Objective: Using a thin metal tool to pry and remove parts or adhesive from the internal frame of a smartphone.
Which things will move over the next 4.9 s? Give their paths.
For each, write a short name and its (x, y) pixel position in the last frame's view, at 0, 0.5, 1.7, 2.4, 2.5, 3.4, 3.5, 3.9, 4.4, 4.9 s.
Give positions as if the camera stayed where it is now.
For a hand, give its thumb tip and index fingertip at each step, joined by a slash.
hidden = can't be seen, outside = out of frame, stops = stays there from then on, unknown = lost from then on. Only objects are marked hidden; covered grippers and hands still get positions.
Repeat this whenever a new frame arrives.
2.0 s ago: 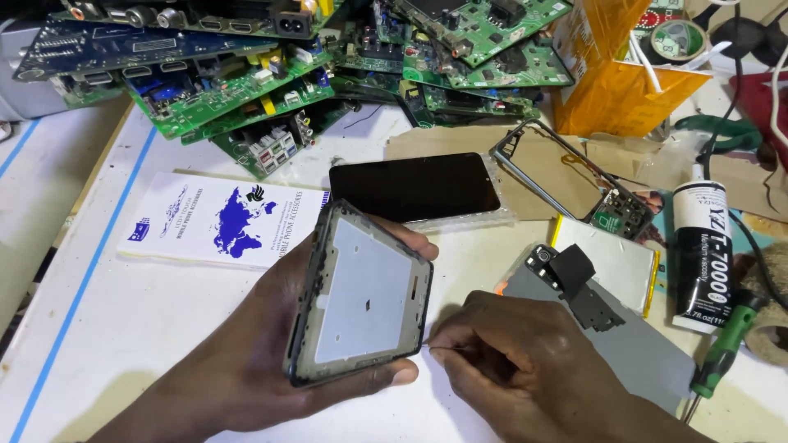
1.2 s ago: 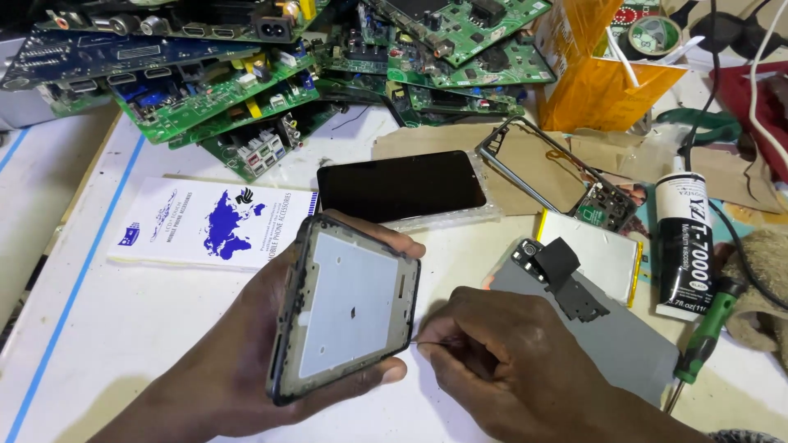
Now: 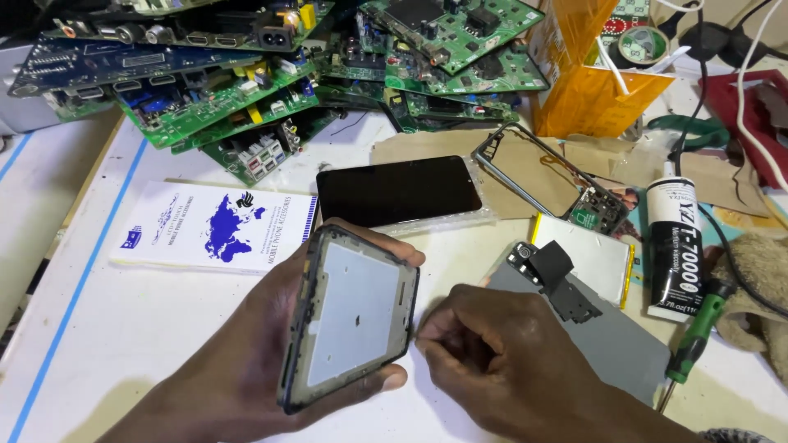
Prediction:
smartphone internal frame with pale panel: (352, 317) (344, 271) (391, 268) (388, 263) (392, 267) (411, 276) (417, 286) (443, 317) (454, 331) (439, 321)
thin metal blade: (425, 337) hidden (459, 348) (454, 352) (454, 353) (455, 326) (457, 318) (492, 266) (526, 240) (549, 222)
left hand: (404, 382)/(409, 270) (395, 360)/(404, 251) (390, 291)/(432, 245) (389, 285)/(426, 228) (390, 296)/(417, 234) (421, 330)/(439, 244) (426, 345)/(443, 253) (425, 305)/(448, 308) (429, 307)/(464, 299) (428, 342)/(456, 322)
right hand: (427, 351)/(428, 354) (435, 323)/(433, 318) (429, 332)/(444, 354) (438, 302)/(452, 348) (446, 298)/(448, 342) (432, 326)/(451, 327) (439, 317)/(453, 319) (474, 270)/(490, 276) (501, 242)/(516, 247) (526, 216)/(538, 221)

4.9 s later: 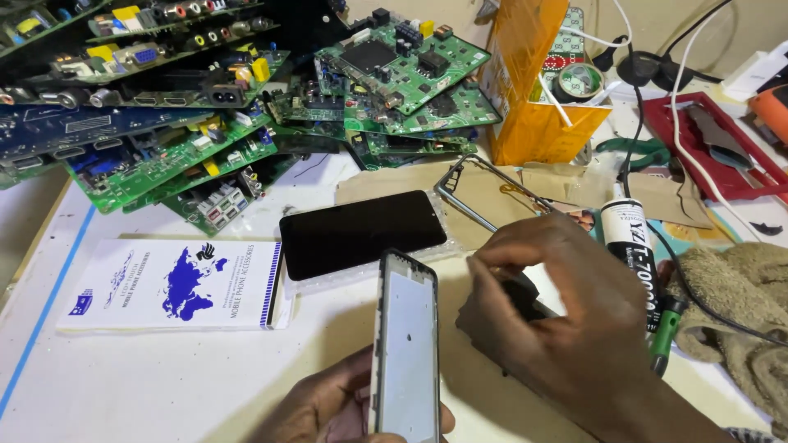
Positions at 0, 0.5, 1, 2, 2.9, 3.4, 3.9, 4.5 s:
smartphone internal frame with pale panel: (408, 363) (368, 385) (360, 389) (359, 392) (359, 400) (359, 404) (376, 404) (377, 403)
thin metal blade: (495, 267) (486, 272) (444, 309) (442, 311) (442, 319) (443, 333) (439, 339) (436, 347)
left hand: (396, 388)/(426, 361) (379, 410)/(412, 322) (366, 397)/(405, 310) (387, 371)/(417, 287) unknown
right hand: (473, 262)/(484, 266) (468, 300)/(462, 263) (434, 314)/(427, 299) (437, 313)/(421, 304) (431, 326)/(421, 312) (415, 345)/(430, 332) (412, 354)/(435, 341) (407, 360)/(431, 351)

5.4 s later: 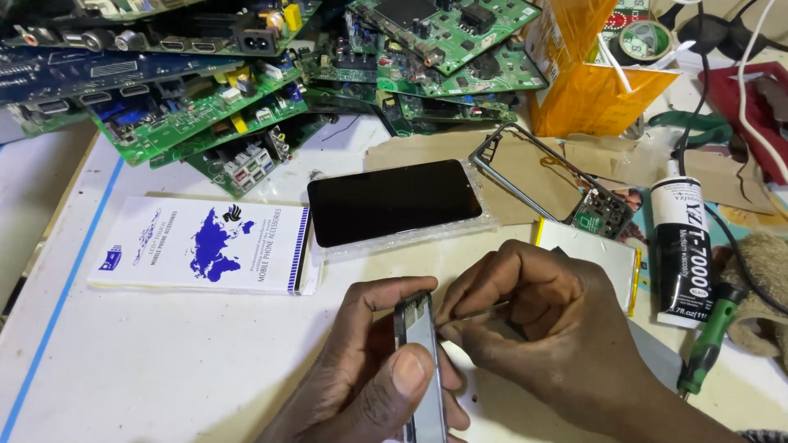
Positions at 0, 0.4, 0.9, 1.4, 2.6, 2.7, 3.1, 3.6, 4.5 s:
smartphone internal frame with pale panel: (427, 389) (427, 388) (425, 386) (429, 388) (414, 356) (423, 350) (428, 285) (405, 267) (344, 264)
thin metal blade: (474, 315) (484, 306) (479, 318) (481, 321) (511, 274) (515, 272) (544, 240) (503, 269) (422, 325)
left hand: (419, 355)/(436, 288) (414, 345)/(442, 291) (412, 338)/(439, 288) (418, 345)/(445, 291) (356, 293)/(421, 248) (345, 321)/(400, 228) (318, 362)/(370, 207) (404, 323)/(387, 306) (365, 295)/(363, 253)
right hand: (450, 330)/(473, 319) (455, 325)/(480, 309) (449, 333)/(470, 325) (451, 335)/(476, 325) (491, 286)/(477, 265) (493, 285)/(473, 276) (515, 282)/(509, 230) (594, 208)/(572, 161) (422, 333)/(422, 322)

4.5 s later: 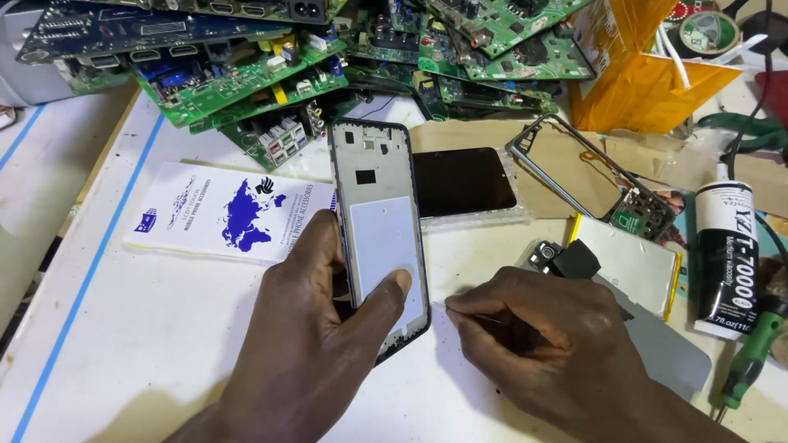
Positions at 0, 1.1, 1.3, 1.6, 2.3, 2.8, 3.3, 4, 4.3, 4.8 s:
thin metal blade: (453, 308) (440, 327) (440, 326) (442, 334) (446, 342) (441, 346) (478, 334) (470, 331) (470, 326) (452, 316)
left hand: (400, 272)/(398, 230) (416, 292)/(386, 270) (416, 299)/(376, 292) (416, 304)/(377, 282) (415, 304)/(373, 275) (413, 303)/(372, 278) (412, 298)/(381, 259) (412, 299)/(371, 281) (413, 298)/(375, 269) (416, 294)/(383, 253)
right hand: (452, 316)/(453, 305) (448, 346)/(445, 332) (447, 341)/(454, 344) (446, 339)/(463, 359) (450, 350)/(464, 365) (448, 352)/(459, 362) (461, 344)/(467, 350) (458, 338)/(456, 341) (455, 333)/(452, 335) (452, 330)/(462, 324)

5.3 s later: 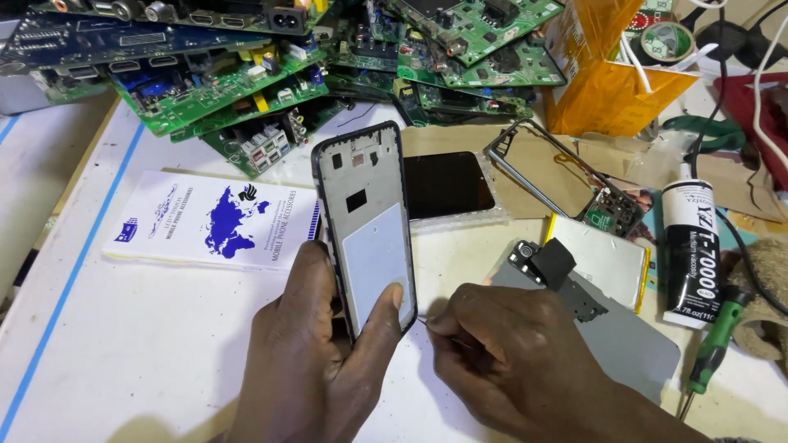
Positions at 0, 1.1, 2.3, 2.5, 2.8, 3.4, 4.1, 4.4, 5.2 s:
smartphone internal frame with pale panel: (368, 236) (350, 239) (351, 240) (349, 241) (353, 243) (370, 242) (416, 268) stops
thin metal blade: (425, 321) (423, 353) (386, 364) (387, 363) (386, 362) (389, 360) (392, 356) (396, 356) (402, 349)
left hand: (397, 296)/(364, 269) (396, 278)/(377, 232) (396, 283)/(378, 245) (396, 281)/(380, 252) (396, 285)/(380, 262) (408, 279)/(392, 228) (388, 246)/(395, 290) (391, 251)/(431, 267) (390, 252)/(413, 285)
right hand: (435, 339)/(441, 337) (421, 355)/(420, 359) (395, 378)/(404, 389) (396, 375)/(411, 384) (394, 379)/(408, 389) (392, 348)/(394, 355) (378, 349)/(385, 344) (380, 350)/(386, 349) (384, 343)/(384, 342)

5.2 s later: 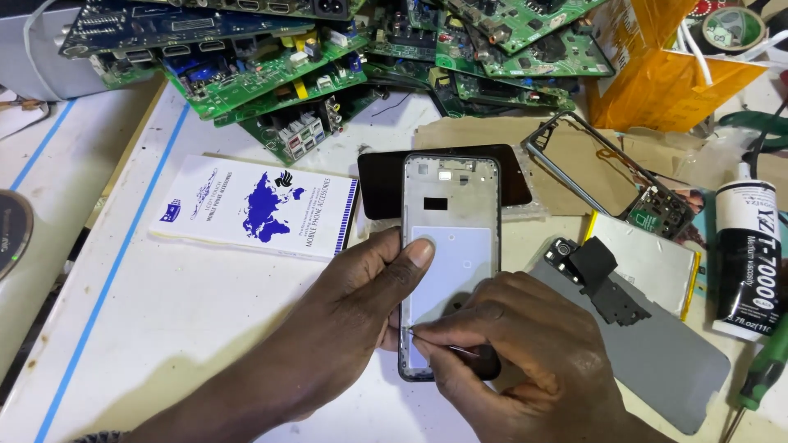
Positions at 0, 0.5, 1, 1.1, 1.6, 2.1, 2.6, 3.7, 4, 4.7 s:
thin metal blade: (438, 342) (429, 355) (426, 350) (427, 347) (439, 348) (441, 343) (417, 365) hidden hidden (429, 339)
left hand: (427, 244)/(448, 278) (432, 248)/(466, 268) (429, 246)/(459, 269) (428, 245)/(461, 268) (426, 246)/(447, 280) (427, 245)/(432, 293) (424, 247)/(457, 259) (429, 251)/(466, 240) (436, 259)/(459, 273) (419, 243)/(446, 275)
right hand: (420, 335)/(420, 334) (418, 352)/(419, 351) (411, 343)/(417, 352) (410, 343)/(414, 347) (412, 342)/(423, 346) (419, 339)/(423, 341) (406, 358)/(424, 371) (417, 372)/(416, 386) (421, 379)/(431, 386) (429, 352)/(429, 339)

